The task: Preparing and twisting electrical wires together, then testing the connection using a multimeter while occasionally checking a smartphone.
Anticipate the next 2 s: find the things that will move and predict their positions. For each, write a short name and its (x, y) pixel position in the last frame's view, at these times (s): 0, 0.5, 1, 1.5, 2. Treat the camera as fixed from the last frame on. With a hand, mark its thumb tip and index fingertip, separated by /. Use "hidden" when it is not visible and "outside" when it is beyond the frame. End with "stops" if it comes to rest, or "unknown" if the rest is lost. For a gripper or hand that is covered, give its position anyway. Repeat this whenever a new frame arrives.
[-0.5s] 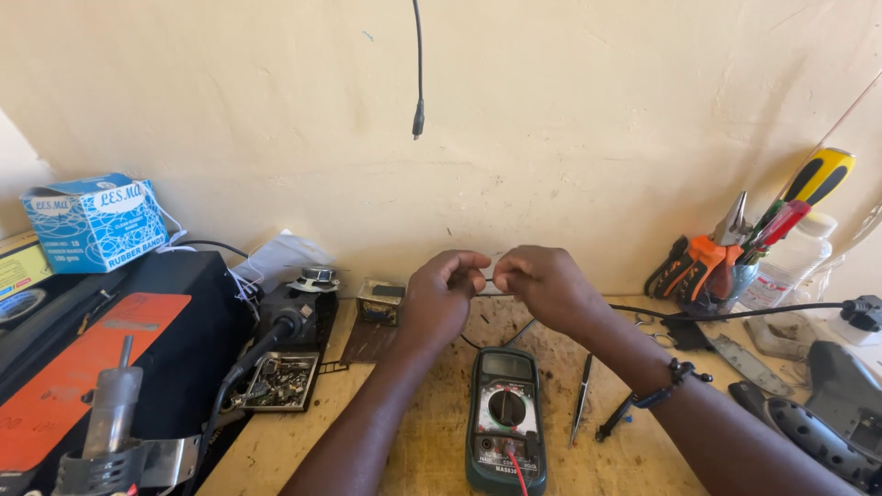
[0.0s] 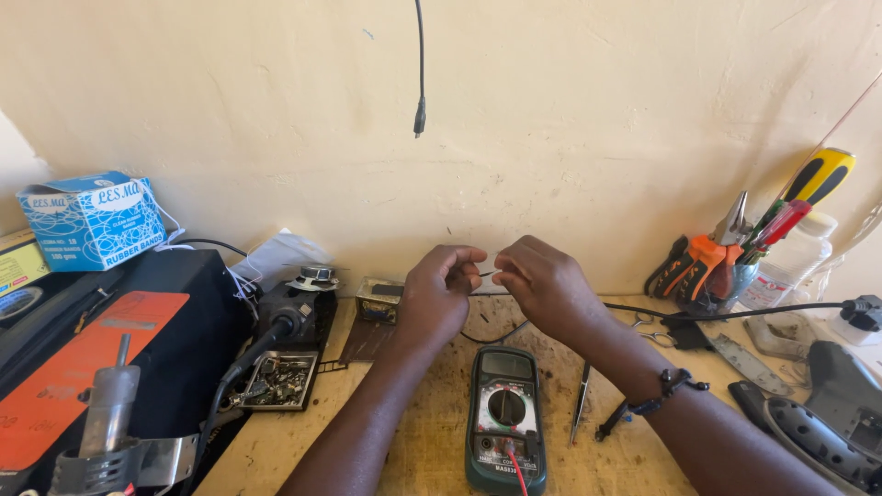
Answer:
right hand: (495, 271)/(497, 266) (501, 267)/(496, 264) (504, 276)/(491, 284) (493, 274)/(493, 266) (503, 282)/(487, 282)

